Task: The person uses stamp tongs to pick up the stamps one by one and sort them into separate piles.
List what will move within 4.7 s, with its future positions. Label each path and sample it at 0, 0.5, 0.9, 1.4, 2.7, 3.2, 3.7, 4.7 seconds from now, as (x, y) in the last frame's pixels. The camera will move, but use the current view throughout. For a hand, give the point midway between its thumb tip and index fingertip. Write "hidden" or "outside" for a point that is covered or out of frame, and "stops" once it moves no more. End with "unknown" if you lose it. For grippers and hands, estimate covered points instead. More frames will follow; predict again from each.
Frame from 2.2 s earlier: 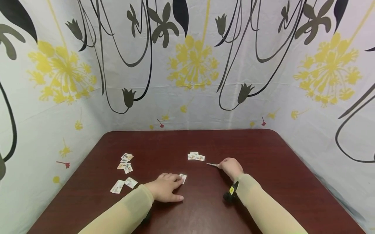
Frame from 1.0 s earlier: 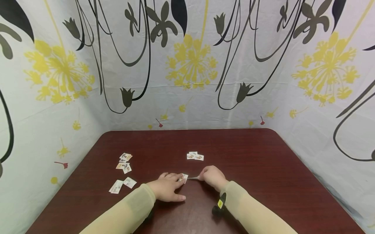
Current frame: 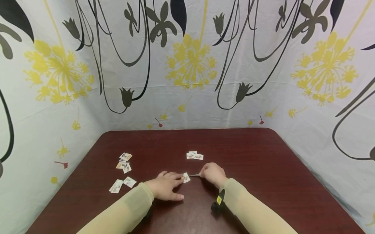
left hand: (188, 188) (189, 190) (189, 190) (188, 190) (189, 190) (190, 190) (189, 190) (178, 184)

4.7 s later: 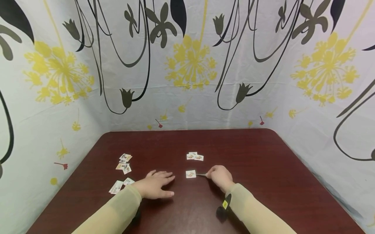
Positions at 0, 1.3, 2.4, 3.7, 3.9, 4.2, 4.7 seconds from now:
metal stamp tongs: (204, 175) (207, 161) (212, 163) (196, 176) stops
white stamp with orange picture: (190, 174) (196, 158) (199, 159) stops
pale white postage stamp: (129, 182) (129, 182) (135, 183) (175, 178) (177, 177) (181, 177) (182, 177)
pale white postage stamp: (117, 187) (117, 187) hidden (162, 173) (164, 173) stops
left hand: (178, 185) (129, 177) (139, 189) (179, 186) unknown
right hand: (211, 176) (214, 162) (218, 165) (203, 177) (203, 178) stops

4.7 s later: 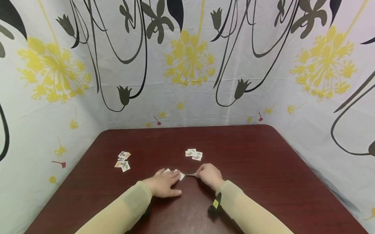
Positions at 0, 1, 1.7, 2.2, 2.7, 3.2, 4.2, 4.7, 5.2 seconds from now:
metal stamp tongs: (193, 175) (198, 175) (202, 176) (202, 176) (202, 176) (202, 181) (203, 177) (200, 176) (200, 176)
pale white postage stamp: (181, 175) (183, 175) (187, 176) (188, 177) (188, 177) (188, 177) (188, 178) (187, 181) (187, 181)
pale white postage stamp: (165, 171) (160, 172) (155, 172) (151, 173) stops
right hand: (199, 176) (205, 176) (209, 177) (208, 177) (209, 177) (208, 182) (210, 178) (206, 176) (206, 176)

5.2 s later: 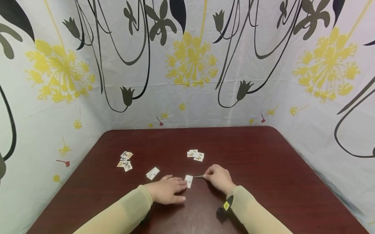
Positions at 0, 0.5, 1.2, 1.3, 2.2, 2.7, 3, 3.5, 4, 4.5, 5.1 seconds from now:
metal stamp tongs: (202, 176) (202, 177) (202, 179) (202, 179) (202, 179) (203, 179) (203, 179) (204, 179) (216, 175) (226, 168) (229, 158)
pale white postage stamp: (188, 181) (188, 181) (188, 181) (188, 181) (190, 181) (190, 180) (190, 179) (191, 179) (203, 175) (214, 167) (217, 158)
pale white postage stamp: (153, 174) (153, 174) (153, 174) (153, 174) (153, 174) (153, 174) (153, 174) (153, 174) (154, 172) (155, 173) (164, 179)
right hand: (208, 177) (208, 177) (208, 180) (208, 180) (207, 180) (209, 180) (209, 180) (210, 180) (222, 175) (233, 168) (236, 159)

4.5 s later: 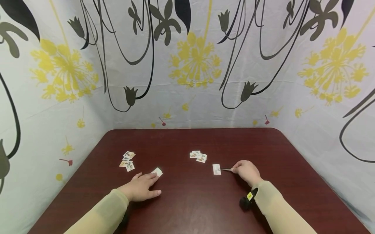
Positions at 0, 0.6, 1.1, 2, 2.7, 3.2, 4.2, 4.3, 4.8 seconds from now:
metal stamp tongs: (229, 170) (232, 160) (232, 157) (237, 156) (239, 165) (229, 172) (211, 177) (210, 178) (207, 179)
pale white postage stamp: (217, 169) (221, 160) (221, 156) stops
pale white postage stamp: (158, 174) (166, 180) (170, 181) (178, 184) (179, 183) (183, 182) (189, 181) stops
left hand: (163, 185) (171, 192) unknown
right hand: (236, 171) (239, 161) (240, 157) (245, 157) (246, 167) (236, 173) (217, 178) (217, 179) (214, 181)

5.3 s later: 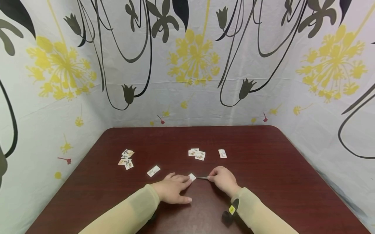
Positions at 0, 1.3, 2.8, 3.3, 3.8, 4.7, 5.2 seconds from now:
metal stamp tongs: (206, 177) (204, 176) (205, 181) (208, 180) (213, 178) (228, 168) (234, 162)
pale white postage stamp: (191, 178) (191, 181) (192, 181) (195, 180) (200, 178) (215, 166) (221, 160)
pale white postage stamp: (154, 171) (154, 171) (154, 171) (154, 171) (155, 170) (157, 172) (173, 179)
left hand: (195, 191) (195, 195) (194, 194) (180, 190) (161, 180) (163, 183) (176, 191)
right hand: (212, 179) (210, 177) (212, 181) (215, 181) (219, 179) (234, 169) (240, 164)

